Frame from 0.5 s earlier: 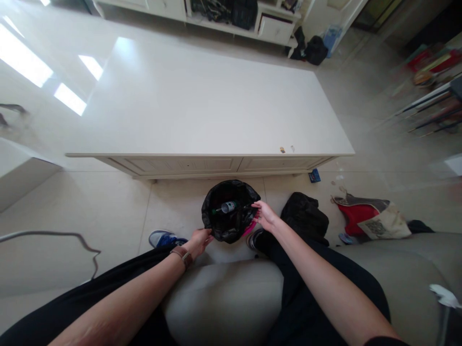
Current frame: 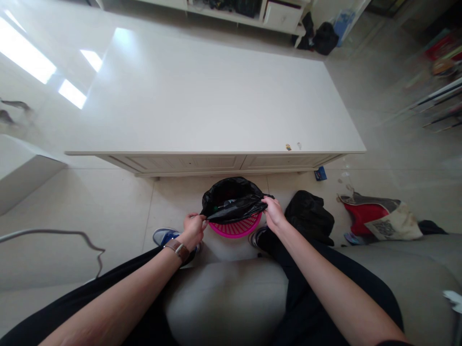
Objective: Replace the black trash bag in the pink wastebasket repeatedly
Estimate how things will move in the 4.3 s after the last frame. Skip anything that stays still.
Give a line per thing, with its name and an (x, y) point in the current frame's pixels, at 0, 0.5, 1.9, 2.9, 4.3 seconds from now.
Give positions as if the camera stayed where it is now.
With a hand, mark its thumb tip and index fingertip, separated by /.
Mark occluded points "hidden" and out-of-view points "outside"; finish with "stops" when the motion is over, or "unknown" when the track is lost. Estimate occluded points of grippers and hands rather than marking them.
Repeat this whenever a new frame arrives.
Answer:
black trash bag with red drawstring: (232, 200) (228, 202) (223, 207) (240, 218) (234, 213)
left hand: (205, 217)/(197, 213) (214, 224)/(212, 218) (198, 205)/(192, 202) (213, 224)/(215, 217) (195, 194)/(203, 195)

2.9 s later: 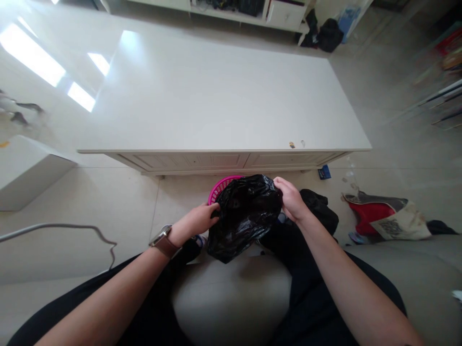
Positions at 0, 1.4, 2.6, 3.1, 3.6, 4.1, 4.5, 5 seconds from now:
black trash bag with red drawstring: (244, 213) (239, 208) (237, 211) (237, 197) (237, 194) (238, 192) (238, 192) (236, 206)
left hand: (217, 220)/(220, 214) (200, 190)/(208, 191) (216, 190)/(218, 190) (220, 195)/(223, 193) (216, 194)/(218, 195) (220, 199)/(220, 201) (226, 197)/(223, 198) (232, 193)/(231, 197)
right hand: (271, 183)/(277, 190) (233, 241)/(234, 233) (262, 221)/(254, 212) (255, 207)/(249, 209) (255, 206)/(245, 201) (251, 205)/(247, 207) (251, 206)/(251, 210) (261, 211)/(261, 210)

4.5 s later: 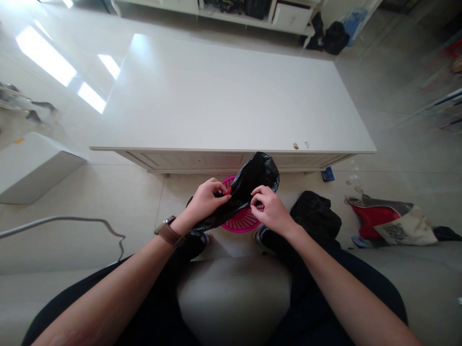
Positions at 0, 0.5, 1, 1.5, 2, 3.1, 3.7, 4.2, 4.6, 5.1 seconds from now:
black trash bag with red drawstring: (242, 190) (240, 204) (239, 200) (245, 198) (241, 199) (250, 205) (259, 213) (264, 217) (265, 218) (262, 221)
left hand: (230, 195)/(227, 196) (236, 191)/(234, 195) (234, 187)/(228, 191) (237, 186)/(234, 189) (234, 186)/(232, 189) (245, 176)/(245, 180) (262, 174)/(252, 177) (284, 181)/(274, 178) (272, 166)/(262, 168) (273, 162)/(262, 164)
right hand: (254, 204)/(254, 208) (264, 210)/(264, 209) (257, 212)/(253, 212) (265, 200)/(262, 203) (256, 213)/(251, 214) (303, 177)/(308, 184) (347, 176)/(348, 161) (332, 169)/(314, 164) (378, 140)/(367, 152) (416, 135)/(400, 149)

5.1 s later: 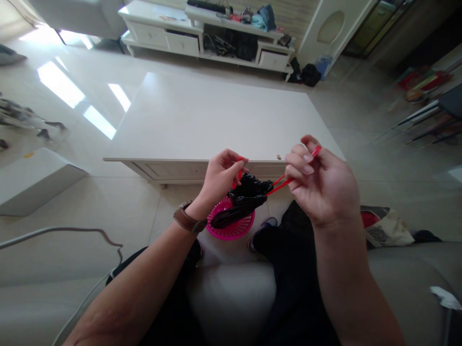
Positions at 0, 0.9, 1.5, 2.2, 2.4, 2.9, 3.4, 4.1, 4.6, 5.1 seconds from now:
black trash bag with red drawstring: (242, 199) (234, 203) (237, 200) (242, 207) (243, 205) (245, 200) (250, 199) (251, 199) (248, 201) (256, 205)
left hand: (250, 161)/(243, 163) (256, 166)/(246, 131) (254, 151)/(250, 129) (245, 140)/(240, 148) (249, 137)/(244, 145) (277, 140)/(240, 160) (246, 143)/(236, 157) (257, 139)/(260, 130) (284, 126)/(278, 117) (283, 102)/(286, 121)
right hand: (308, 138)/(306, 146) (271, 159)/(271, 160) (275, 151)/(273, 152) (288, 185)/(286, 165) (291, 167)/(289, 159) (283, 153)/(278, 143) (325, 160)/(298, 150) (321, 156)/(299, 145) (309, 131)/(293, 151) (274, 133)/(301, 84)

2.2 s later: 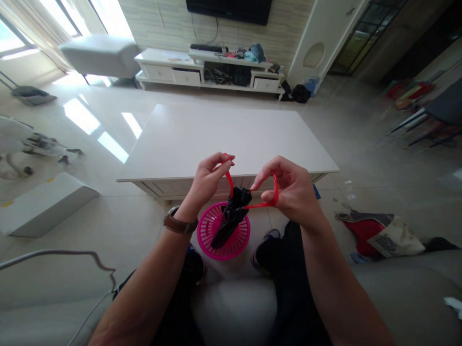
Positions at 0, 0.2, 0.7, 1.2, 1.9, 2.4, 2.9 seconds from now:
left hand: (234, 162)/(231, 168) (237, 160)/(234, 166) (251, 165)/(226, 180) (234, 164)/(227, 176) (242, 162)/(243, 155) (253, 156)/(250, 150) (245, 146)/(250, 156)
right hand: (258, 197)/(263, 181) (259, 185)/(265, 176) (258, 173)/(259, 163) (277, 180)/(269, 170) (275, 176)/(271, 166) (273, 157)/(269, 170) (238, 167)/(255, 134)

